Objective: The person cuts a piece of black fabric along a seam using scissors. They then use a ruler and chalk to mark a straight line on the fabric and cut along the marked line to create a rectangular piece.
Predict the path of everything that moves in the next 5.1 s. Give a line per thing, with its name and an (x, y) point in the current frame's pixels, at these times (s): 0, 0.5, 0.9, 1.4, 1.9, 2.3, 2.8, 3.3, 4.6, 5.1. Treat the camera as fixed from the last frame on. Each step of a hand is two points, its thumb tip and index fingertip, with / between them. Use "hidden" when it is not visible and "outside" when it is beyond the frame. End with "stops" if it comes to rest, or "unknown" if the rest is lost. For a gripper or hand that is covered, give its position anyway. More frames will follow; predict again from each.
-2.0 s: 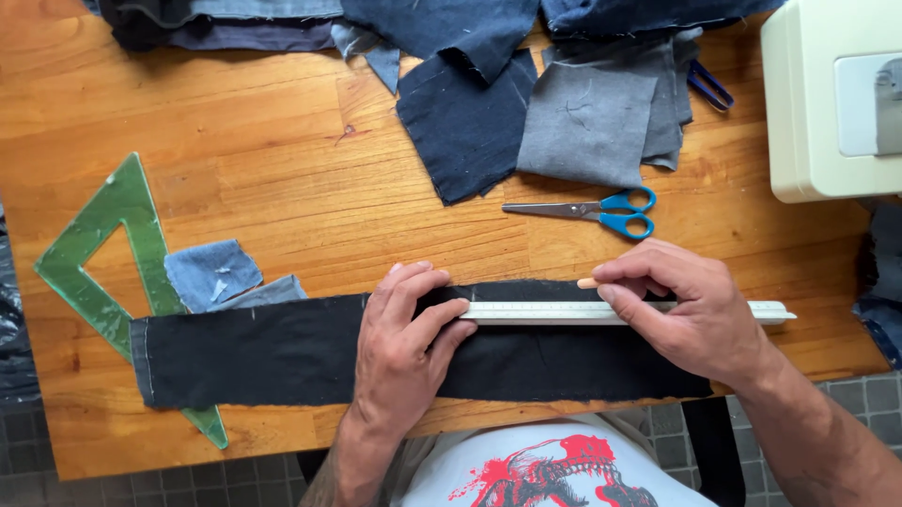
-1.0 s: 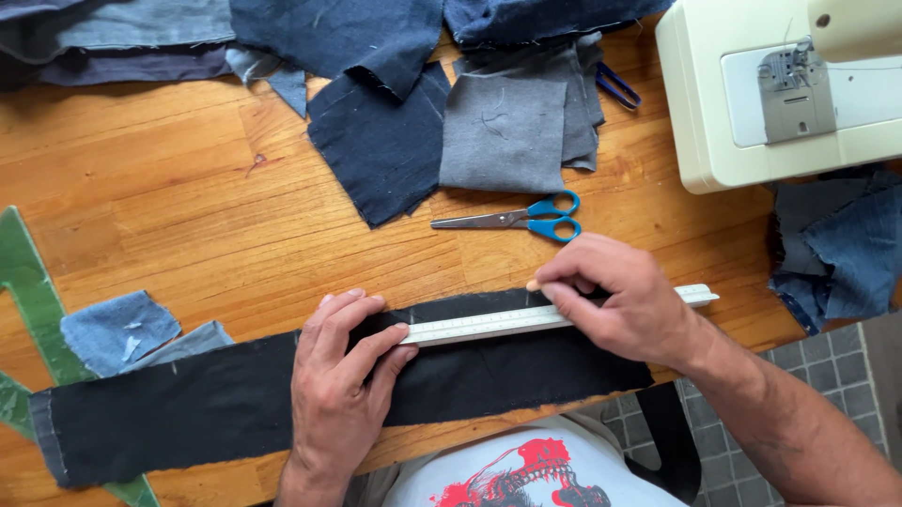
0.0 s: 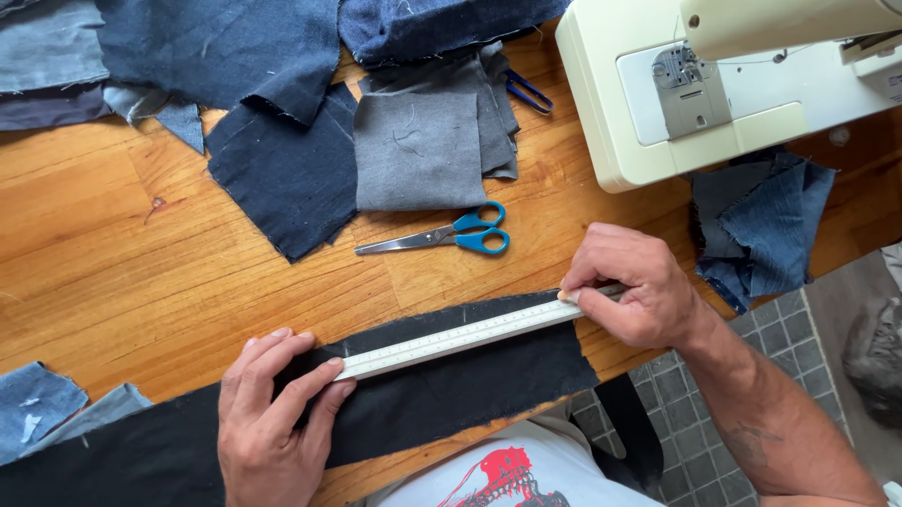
long black fabric strip: (310, 406) (310, 406) (310, 406) (310, 406) (310, 406) (310, 406) (427, 341) (427, 321) stops
white triangular scale ruler: (493, 330) (492, 332) (492, 330) (493, 330) (495, 335) (445, 364) (463, 302) (406, 374) (325, 426) (326, 423)
small orange chalk stick: (565, 294) (563, 296) (561, 300) (559, 298) (575, 268) (508, 340) (538, 308) (442, 387) (300, 425) (273, 428)
left hand: (344, 375)/(337, 364) (344, 375)/(337, 364) (345, 377)/(338, 365) (346, 377)/(338, 365) (343, 397)/(341, 386) (291, 443)/(278, 432) (530, 474)/(508, 358) outside outside/(144, 500) (154, 504)/(147, 498)
right hand: (571, 283)/(572, 297) (571, 286)/(568, 300) (569, 288)/(569, 303) (568, 285)/(567, 299) (582, 274)/(584, 265) (515, 364)/(510, 356) (543, 323)/(537, 323) (455, 402)/(444, 399) (327, 433)/(303, 415) (283, 430)/(277, 433)

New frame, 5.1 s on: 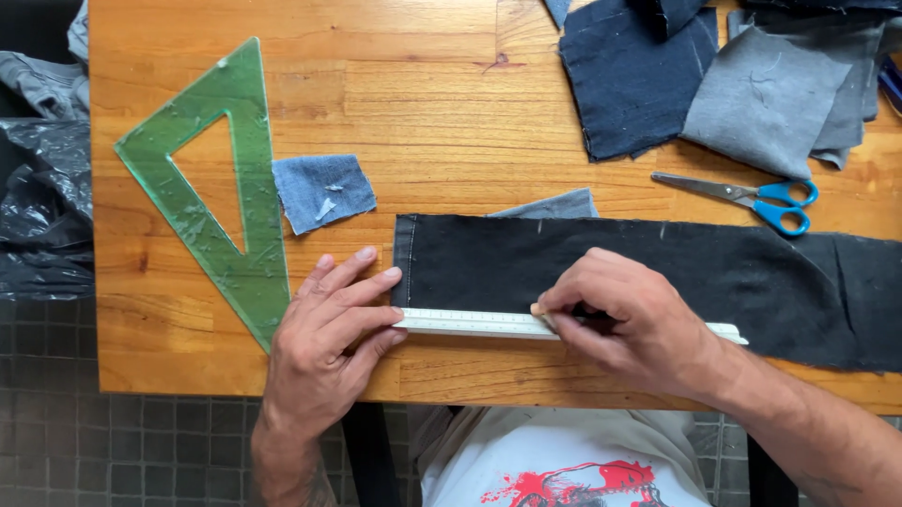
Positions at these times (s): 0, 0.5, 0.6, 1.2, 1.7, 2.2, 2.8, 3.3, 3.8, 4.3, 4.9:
long black fabric strip: (684, 282) (684, 282) (684, 282) (684, 282) (684, 282) (684, 282) (684, 282) (684, 282) (674, 288) (621, 280) (630, 274)
white triangular scale ruler: (567, 328) (564, 326) (563, 327) (560, 324) (553, 326) (549, 326) (560, 329) (670, 378) (810, 279) (744, 338) (720, 344)
small orange chalk stick: (538, 308) (572, 289) (610, 283) (662, 307) (676, 312) (676, 315) (725, 284) (803, 330) outside outside (849, 305)
left hand: (403, 328)/(400, 320) (404, 326)/(401, 320) (403, 327)/(401, 320) (417, 334)/(410, 315) (652, 341)/(640, 326) (647, 339)/(635, 326) (653, 337)/(638, 328) (834, 400)/(800, 385) (608, 322)/(572, 238) (545, 323)/(514, 232) (584, 334)/(575, 333)
right hand: (548, 314)/(541, 314) (591, 294)/(586, 290) (628, 288)/(623, 285) (690, 314)/(671, 312) (691, 318)/(686, 315) (688, 319)/(681, 319) (748, 288)/(738, 283) (809, 348)/(827, 338) outside outside (860, 318)/(873, 318)

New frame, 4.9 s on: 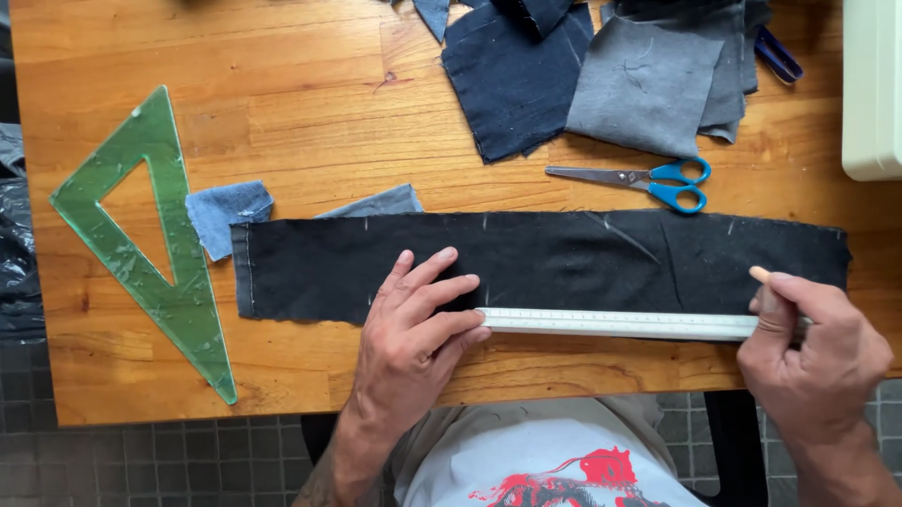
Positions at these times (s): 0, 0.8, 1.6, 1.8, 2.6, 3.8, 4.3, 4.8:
white triangular scale ruler: (641, 324) (647, 326) (657, 321) (658, 321) (633, 322) (644, 325) (681, 329) (710, 323)
small orange chalk stick: (760, 273) (737, 276) (619, 305) (620, 306) (739, 298) (841, 268) (861, 289) (886, 298)
left hand: (488, 326)/(479, 325) (520, 346)/(503, 313) (587, 322)/(579, 317) (586, 321)/(578, 318) (700, 340)/(685, 324) (699, 330)/(686, 322) (738, 339)/(723, 331) (764, 334)/(746, 321)
right hand: (771, 285)/(782, 283) (750, 291)/(748, 285) (631, 304)/(621, 302) (632, 303)/(623, 302) (751, 298)/(741, 302) (854, 272)/(849, 272) (883, 293)/(881, 290) outside

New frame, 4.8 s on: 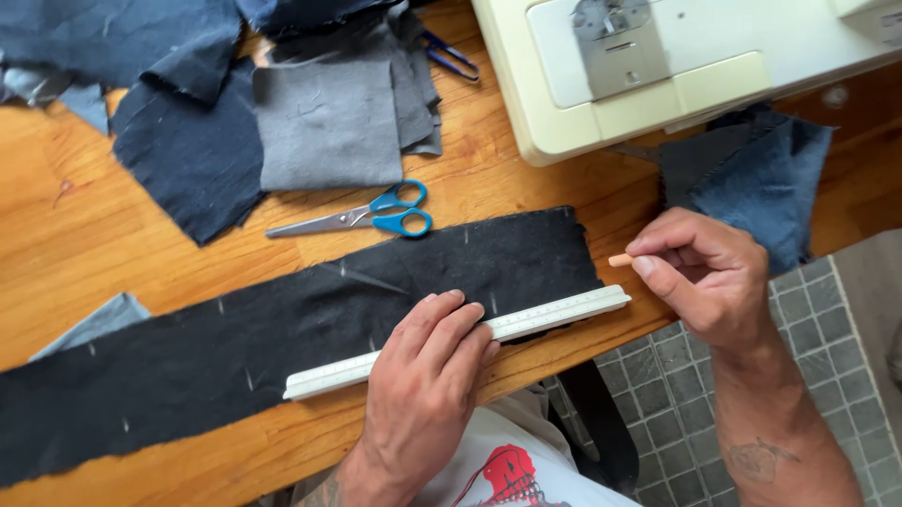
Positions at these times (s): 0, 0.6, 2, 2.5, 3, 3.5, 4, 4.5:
long black fabric strip: (285, 338) (285, 338) (359, 297) (350, 303) (348, 303) (354, 320) (316, 339) (15, 412)
white triangular scale ruler: (458, 341) (209, 272) outside stops
small orange chalk stick: (620, 261) (611, 230) hidden hidden (478, 175) stops
blue-handled scissors: (362, 217) (362, 217) (364, 212) (359, 216) (322, 344) (435, 233) (354, 351) (268, 342)
left hand: (495, 342)/(486, 330) (203, 267)/(226, 269) (112, 352)/(85, 323) (74, 389)/(35, 376) (151, 386)/(82, 353) (12, 488)/(56, 453) outside outside
right hand: (641, 258)/(638, 254) (623, 239)/(629, 233) (427, 215)/(355, 190) (417, 218)/(345, 186) (366, 385)/(327, 326) (451, 277)/(437, 220) (400, 406)/(367, 347) (374, 408)/(295, 337)

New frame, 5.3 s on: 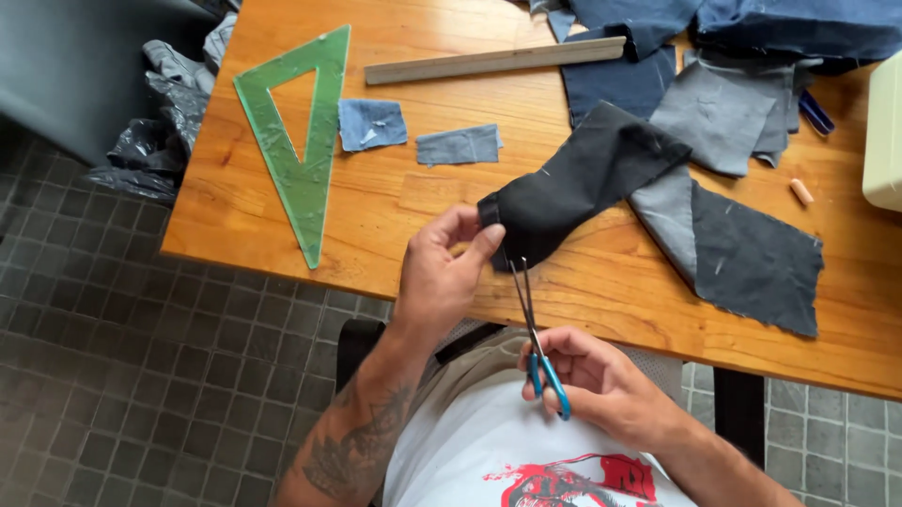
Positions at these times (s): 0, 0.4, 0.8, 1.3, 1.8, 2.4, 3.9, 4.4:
long black fabric strip: (641, 162) (632, 160) (629, 167) (626, 156) stops
blue-handled scissors: (534, 342) (513, 338) (502, 319) (499, 309) (497, 319) (497, 301) (492, 288) (491, 280)
left hand: (501, 229)/(500, 223) (470, 231)/(465, 223) (470, 260)/(462, 230) (472, 252)/(463, 225) (467, 251)/(460, 225) (476, 259)/(468, 231) (470, 241)/(473, 251) (471, 247)/(466, 257)
right hand: (543, 396)/(529, 353) (533, 392)/(517, 370) (521, 368)/(497, 335) (516, 356)/(496, 326) (510, 363)/(496, 330) (511, 350)/(494, 316) (500, 339)/(489, 303) (497, 332)/(487, 296)

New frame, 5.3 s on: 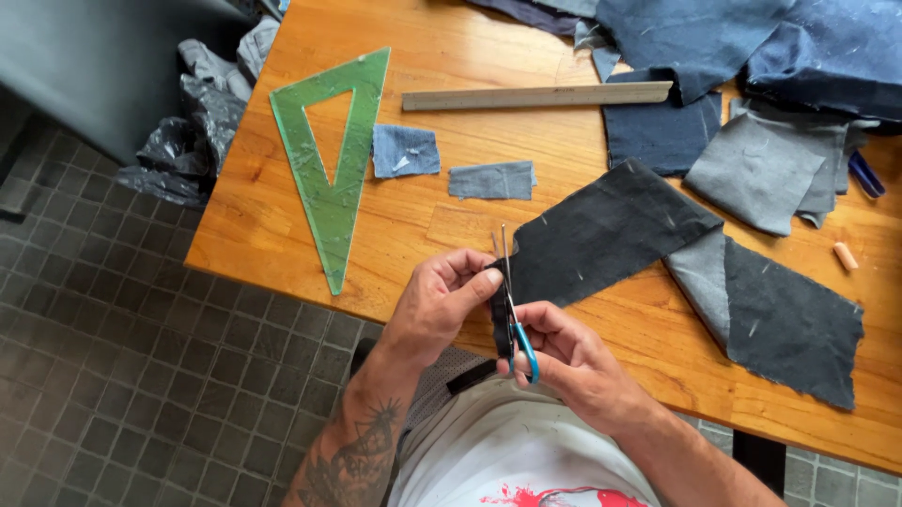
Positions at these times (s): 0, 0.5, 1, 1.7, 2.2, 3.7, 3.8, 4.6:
long black fabric strip: (671, 218) (672, 218) (674, 216) (667, 182) (669, 64) outside outside (700, 102)
blue-handled scissors: (512, 310) (507, 305) (630, 255) (607, 252) (707, 91) outside outside (722, 218)
narrow black seam offcut: (500, 310) (496, 314) (478, 286) (455, 250) stops
left hand: (498, 275)/(499, 279) (492, 273)/(490, 279) (519, 261)/(491, 226) (511, 185)/(494, 144) (575, 39)/(592, 29) outside outside (587, 120)/(566, 162)
right hand: (516, 358)/(506, 326) (514, 357)/(503, 323) (618, 309)/(619, 264) (625, 300)/(589, 271) (718, 141)/(675, 108) outside (889, 12)/outside (715, 243)/(709, 205)

